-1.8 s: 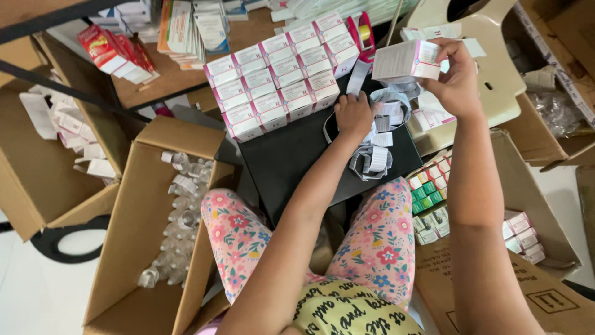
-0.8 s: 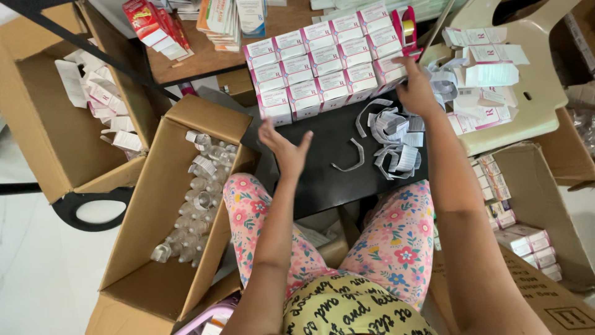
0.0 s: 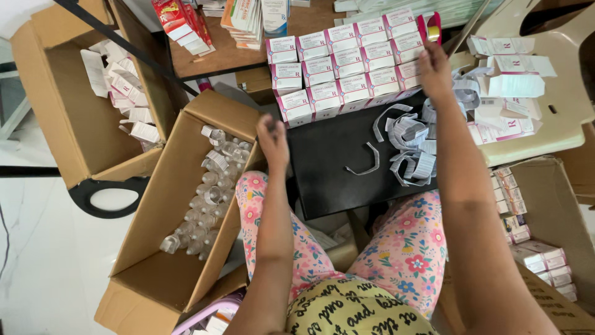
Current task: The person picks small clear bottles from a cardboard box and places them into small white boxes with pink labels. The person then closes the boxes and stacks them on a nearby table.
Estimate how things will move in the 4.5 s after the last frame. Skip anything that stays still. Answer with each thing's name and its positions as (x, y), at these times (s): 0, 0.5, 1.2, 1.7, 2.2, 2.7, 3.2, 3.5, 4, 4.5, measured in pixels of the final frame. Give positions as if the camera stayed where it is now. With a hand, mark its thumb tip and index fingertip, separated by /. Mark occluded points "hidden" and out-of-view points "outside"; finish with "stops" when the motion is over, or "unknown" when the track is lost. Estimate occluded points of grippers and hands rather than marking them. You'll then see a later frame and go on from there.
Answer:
white box with pink label: (411, 76) (407, 87) (418, 87) stops
white box with pink label: (295, 108) (293, 119) (301, 127) stops
pile of curled paper strips: (412, 146) (412, 146) (412, 146) (412, 146) (412, 146) (432, 142) (437, 137) (447, 134) (432, 176) (432, 176)
curved paper strip: (372, 165) (372, 165) (372, 165) (372, 165) (372, 165) (372, 165) (385, 153) hidden hidden hidden
left hand: (281, 122)/(270, 115) (258, 82)/(267, 68) (349, 307)/(392, 296) outside outside (339, 195)/(329, 169) (344, 201)/(342, 169) (344, 200)/(342, 170) (350, 194)/(341, 162) (231, 196)/(204, 194)
right hand: (421, 53)/(424, 42) (409, 48)/(415, 34) (434, 192)/(424, 180) outside outside (403, 179)/(415, 157) (390, 161)/(393, 149) (393, 166)/(395, 154) (379, 148)/(380, 150) (264, 173)/(259, 164)

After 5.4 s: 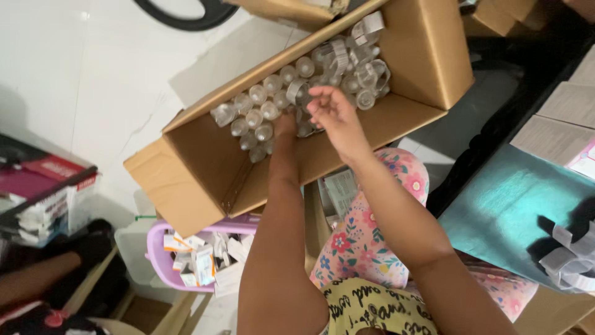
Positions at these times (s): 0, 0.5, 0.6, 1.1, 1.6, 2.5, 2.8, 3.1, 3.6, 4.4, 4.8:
small clear bottle: hidden (308, 117) (322, 92) (347, 81) (340, 76) (541, 217) (561, 225) (563, 240) (571, 237) stops
small clear bottle: hidden hidden hidden hidden (284, 98) (532, 219) (520, 194) (507, 187) (540, 222) (559, 227) (559, 227)
white paper strip: hidden hidden hidden hidden hidden hidden hidden hidden (578, 250) outside hidden
left hand: (300, 113)/(294, 104) (294, 96)/(291, 95) (296, 80)/(296, 85) (287, 98)/(289, 87) (274, 98)/(272, 91) (517, 208)/(539, 202) (489, 192)/(519, 173) (479, 182)/(509, 159) (516, 211)/(551, 185) (533, 211)/(563, 184) (533, 204)/(559, 174)
right hand: (313, 108)/(312, 92) (303, 131)/(309, 92) (310, 112)/(327, 79) (323, 95)/(348, 69) (336, 83)/(342, 62) (510, 207)/(552, 205) (523, 218)/(568, 217) (539, 235)/(564, 229) (563, 241)/(572, 244) outside outside

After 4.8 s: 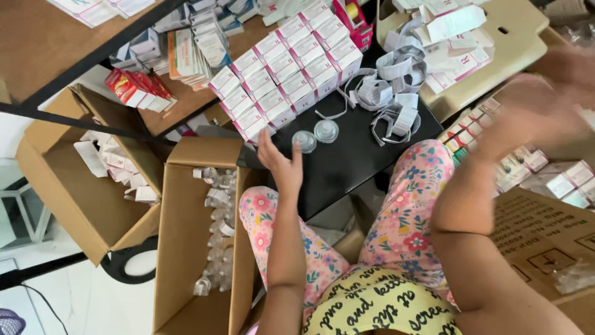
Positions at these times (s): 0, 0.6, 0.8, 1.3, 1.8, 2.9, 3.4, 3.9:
unfolded white and pink carton: (459, 68) (459, 68) (464, 64) (336, 66) (229, 142) (244, 158) (243, 176) (255, 151)
left hand: (298, 142)/(266, 129) (296, 139)/(263, 128) (295, 138)/(263, 126) (332, 100)/(279, 60) (281, 116)/(206, 112) (279, 156)/(249, 120) (283, 174)/(255, 130) (290, 161)/(256, 123)
right hand: (451, 76)/(481, 70) (480, 54)/(516, 59) (467, 69)/(474, 70) (374, 72)/(376, 68) (274, 133)/(268, 114) (288, 116)/(280, 106) (284, 130)/(279, 125) (294, 110)/(286, 105)

